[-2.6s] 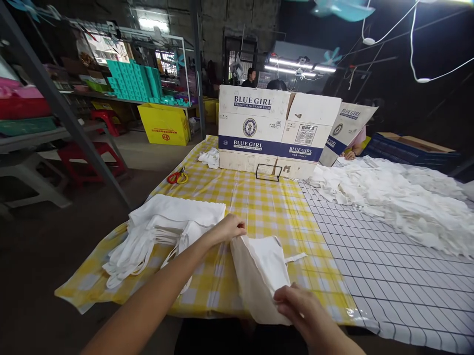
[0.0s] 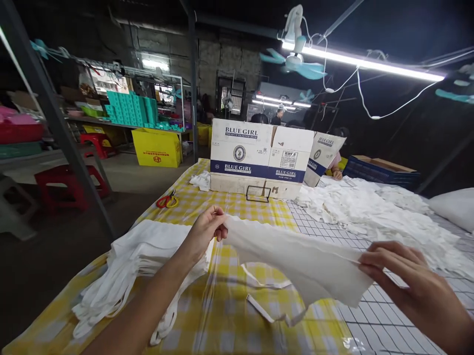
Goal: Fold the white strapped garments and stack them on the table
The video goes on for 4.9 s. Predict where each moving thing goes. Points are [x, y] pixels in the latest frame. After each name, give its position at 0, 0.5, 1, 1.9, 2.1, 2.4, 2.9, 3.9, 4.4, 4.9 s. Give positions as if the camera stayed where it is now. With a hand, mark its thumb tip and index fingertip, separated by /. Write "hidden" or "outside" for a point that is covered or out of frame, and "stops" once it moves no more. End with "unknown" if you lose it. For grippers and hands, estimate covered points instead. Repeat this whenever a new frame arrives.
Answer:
white strapped garment: [300, 261] [309, 269] [260, 271] [294, 317] [289, 305] [262, 280] [259, 263] [256, 265] [255, 265] [256, 261]
left hand: [228, 218]/[226, 216] [209, 242]/[201, 234] [228, 242]/[224, 243] unknown

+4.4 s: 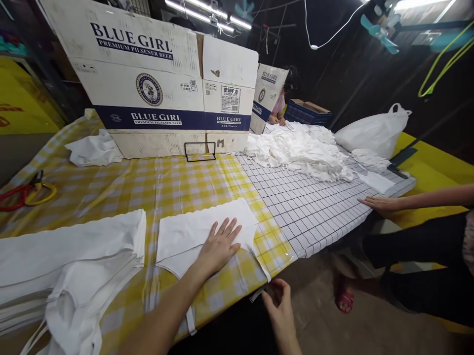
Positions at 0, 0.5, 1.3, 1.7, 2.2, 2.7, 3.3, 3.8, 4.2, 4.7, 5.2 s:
right hand: [267, 287]/[275, 279] [253, 304]/[254, 319] [289, 303]/[288, 324] [305, 289]/[296, 282] [294, 268]/[285, 253] [280, 248]/[279, 262] [257, 262]/[258, 260] [246, 235]/[244, 240] [242, 225]/[240, 231] [237, 224]/[236, 227] [232, 226]/[233, 229]

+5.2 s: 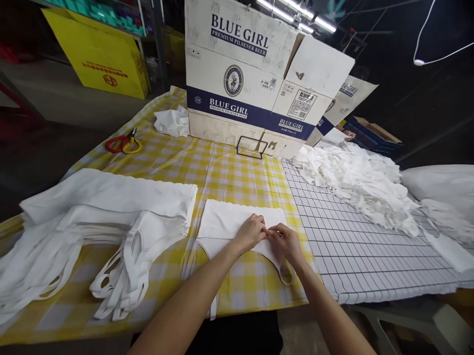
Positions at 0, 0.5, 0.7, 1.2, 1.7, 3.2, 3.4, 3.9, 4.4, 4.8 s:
white strapped garment: [241, 227] [241, 226] [242, 226] [244, 228] [249, 231] [247, 245] [247, 238] [248, 233] stops
left hand: [270, 235]/[267, 238] [269, 236]/[266, 238] [268, 236]/[267, 238] [268, 249]/[270, 238] [224, 239]/[233, 222] [240, 338]/[251, 320] [232, 302]/[237, 314] [228, 301]/[229, 310] [222, 245]/[231, 236] [225, 237]/[228, 238]
right hand: [271, 231]/[269, 234] [270, 231]/[269, 236] [273, 234]/[273, 241] [294, 287]/[291, 293] outside/[234, 331] [263, 318]/[253, 325] [254, 291]/[252, 279] [235, 277]/[233, 291] [242, 249]/[241, 258] [238, 236]/[235, 242]

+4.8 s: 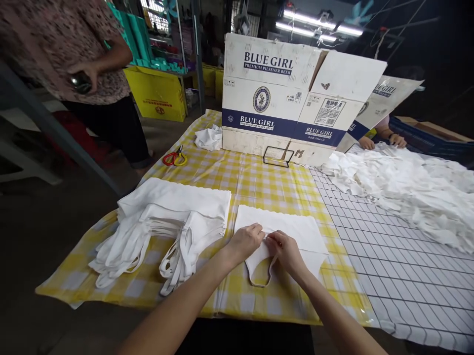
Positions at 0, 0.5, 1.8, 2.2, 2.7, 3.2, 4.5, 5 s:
white strapped garment: [278, 235] [279, 235] [280, 234] [280, 234] [281, 235] [281, 235] [278, 233] [294, 232]
left hand: [258, 238]/[260, 239] [255, 234]/[257, 239] [263, 232]/[264, 231] [265, 232]/[266, 231] [266, 231]/[266, 231] [259, 236]/[264, 233] [245, 210]/[244, 210] [258, 206]/[253, 202]
right hand: [271, 237]/[268, 243] [271, 237]/[268, 240] [269, 226]/[267, 232] [278, 228]/[272, 234] [274, 227]/[270, 234] [276, 246]/[269, 236] [313, 224]/[317, 223] [342, 220]/[334, 223]

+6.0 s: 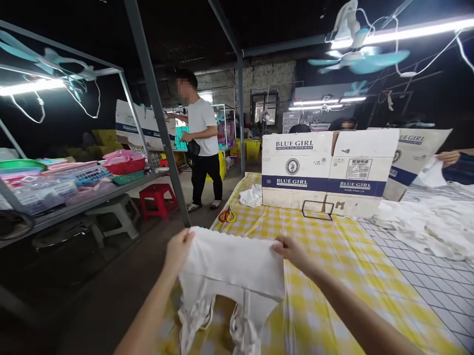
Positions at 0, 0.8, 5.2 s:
white strapped garment: [231, 271] [243, 264] [242, 255]
left hand: [194, 234]/[194, 240] [217, 233]/[217, 235] unknown
right hand: [276, 248]/[282, 254] [277, 248]/[279, 253] [347, 198]/[348, 195]

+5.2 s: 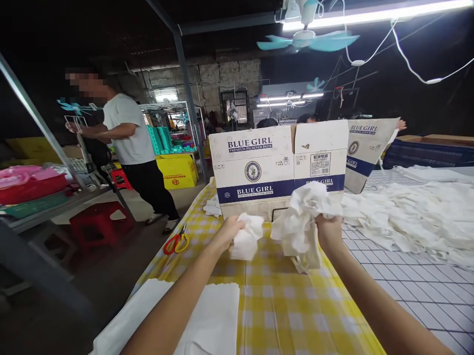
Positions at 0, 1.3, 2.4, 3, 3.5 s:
crumpled white garment bundle: [304, 222] hidden [309, 270] stops

